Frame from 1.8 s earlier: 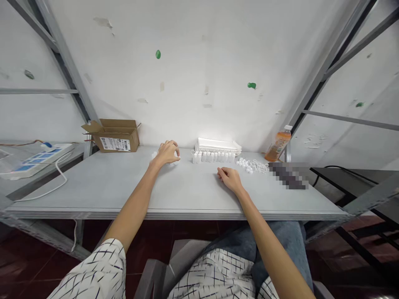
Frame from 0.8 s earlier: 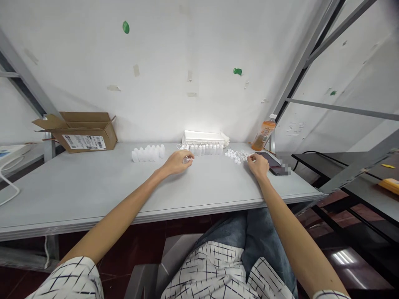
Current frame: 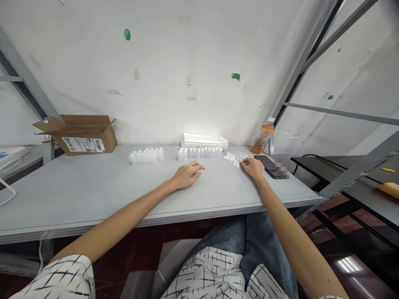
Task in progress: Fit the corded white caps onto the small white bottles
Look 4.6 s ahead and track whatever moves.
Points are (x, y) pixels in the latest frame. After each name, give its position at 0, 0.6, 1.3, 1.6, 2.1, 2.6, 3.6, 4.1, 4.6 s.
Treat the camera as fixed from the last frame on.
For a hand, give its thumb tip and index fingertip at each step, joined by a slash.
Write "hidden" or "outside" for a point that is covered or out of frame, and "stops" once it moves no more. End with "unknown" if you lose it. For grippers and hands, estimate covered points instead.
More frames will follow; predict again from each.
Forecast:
thin white cord: (241, 162) (243, 157) (200, 163) (198, 164) (197, 165) (198, 166) (199, 167) stops
left hand: (200, 172)/(205, 171) (200, 169)/(204, 169) (192, 167)/(199, 162) (192, 168)/(201, 163) (198, 169)/(197, 159) (197, 168)/(198, 164) (196, 170)/(199, 167) stops
right hand: (243, 164)/(242, 164) (246, 155)/(245, 155) (201, 164)/(199, 167) (199, 165)/(198, 168) (197, 166)/(197, 167) (200, 166)/(200, 166) (199, 169)/(198, 170) stops

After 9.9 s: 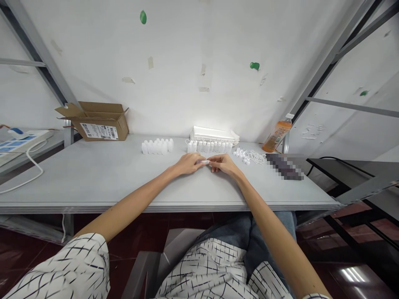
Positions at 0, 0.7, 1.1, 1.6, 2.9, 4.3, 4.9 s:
left hand: (207, 163)/(208, 163) (202, 159)/(209, 159) (208, 160)/(208, 158) (207, 162)/(210, 160) (205, 164)/(211, 162) (206, 152)/(203, 163) (210, 158)/(200, 166)

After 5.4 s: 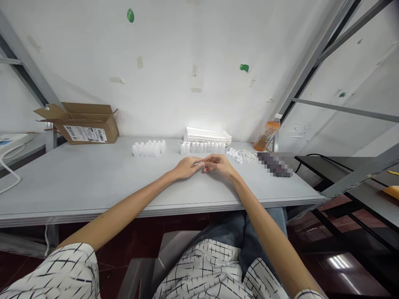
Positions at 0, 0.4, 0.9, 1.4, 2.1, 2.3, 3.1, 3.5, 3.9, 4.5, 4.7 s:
small white cap: hidden hidden hidden (238, 160) (232, 163) (229, 163) (229, 164) (214, 163) (203, 164) stops
left hand: (204, 162)/(205, 167) (202, 162)/(203, 160) (198, 158)/(198, 163) (199, 157)/(199, 160) (200, 161)/(195, 164) (202, 160)/(202, 158) (201, 155)/(194, 167) (196, 150)/(194, 162) (198, 156)/(196, 167) (199, 159)/(199, 167) (200, 160)/(201, 167)
right hand: (204, 163)/(204, 162) (212, 158)/(210, 156) (245, 155)/(244, 156) (242, 161)/(240, 161) (231, 162)/(231, 164) (229, 163)/(229, 165) (229, 164)/(228, 165) (214, 164)/(212, 164) (203, 165)/(203, 163) (202, 165)/(201, 164) (203, 163)/(203, 167)

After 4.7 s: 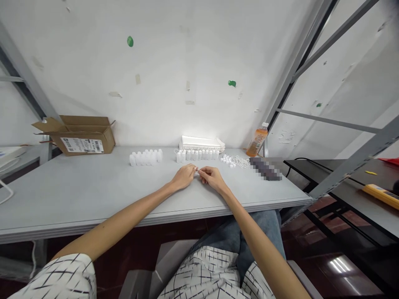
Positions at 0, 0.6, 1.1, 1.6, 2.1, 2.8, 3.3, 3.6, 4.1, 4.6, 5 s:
right hand: (198, 170)/(198, 174) (198, 170)/(198, 172) (201, 164)/(205, 178) (201, 168)/(204, 176) (200, 168)/(202, 176) (201, 172)/(201, 175) (201, 170)/(200, 173) (197, 167)/(198, 170) (200, 164)/(199, 170) (198, 163)/(197, 172) (200, 161)/(202, 173)

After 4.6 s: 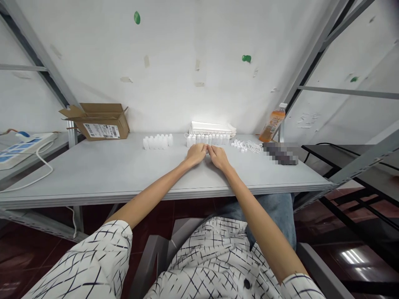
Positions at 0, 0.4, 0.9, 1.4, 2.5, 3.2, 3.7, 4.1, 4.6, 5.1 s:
right hand: (209, 146)/(208, 155) (211, 144)/(212, 156) (209, 145)/(210, 156) (207, 144)/(211, 159) (204, 145)/(212, 155) (205, 146)/(211, 156) (215, 141)/(212, 147) stops

